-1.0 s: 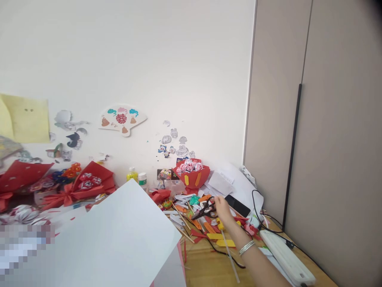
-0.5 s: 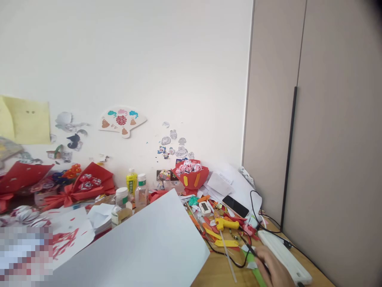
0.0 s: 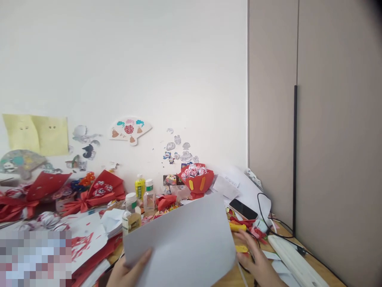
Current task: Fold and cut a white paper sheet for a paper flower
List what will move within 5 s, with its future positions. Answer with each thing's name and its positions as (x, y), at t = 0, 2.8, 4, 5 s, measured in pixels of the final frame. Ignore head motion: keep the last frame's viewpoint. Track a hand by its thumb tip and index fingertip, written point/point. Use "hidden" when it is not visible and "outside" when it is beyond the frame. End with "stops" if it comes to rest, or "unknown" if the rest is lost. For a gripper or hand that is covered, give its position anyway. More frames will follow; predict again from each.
white paper sheet: (182, 243) (205, 277) (206, 280) (214, 271)
left hand: (154, 248)/(153, 250) outside outside outside
right hand: (239, 253)/(235, 233) (209, 278)/outside (202, 262)/(207, 274) (210, 255)/(212, 266)

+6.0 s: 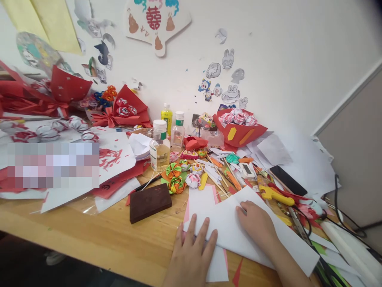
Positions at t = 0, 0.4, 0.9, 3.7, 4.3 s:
white paper sheet: (246, 228) (248, 228) (246, 226) (236, 223) (247, 225)
left hand: (222, 276)/(219, 232) (223, 281)/(219, 231) (223, 280)/(218, 229) (184, 231)/(183, 205) (232, 238)/(234, 216)
right hand: (241, 206)/(240, 215) (239, 204)/(239, 213) (234, 204)/(238, 208) (265, 230)/(254, 225) (245, 222)/(239, 221)

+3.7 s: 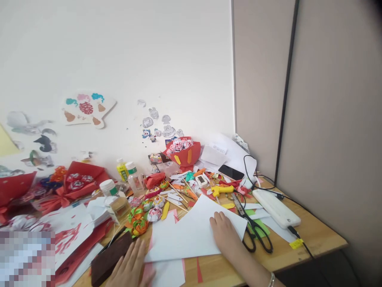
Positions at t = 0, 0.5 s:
white paper sheet: (197, 233) (205, 230)
left hand: (152, 268)/(150, 245) (194, 248)/(194, 228)
right hand: (218, 225)/(212, 226) (203, 228)/(199, 230)

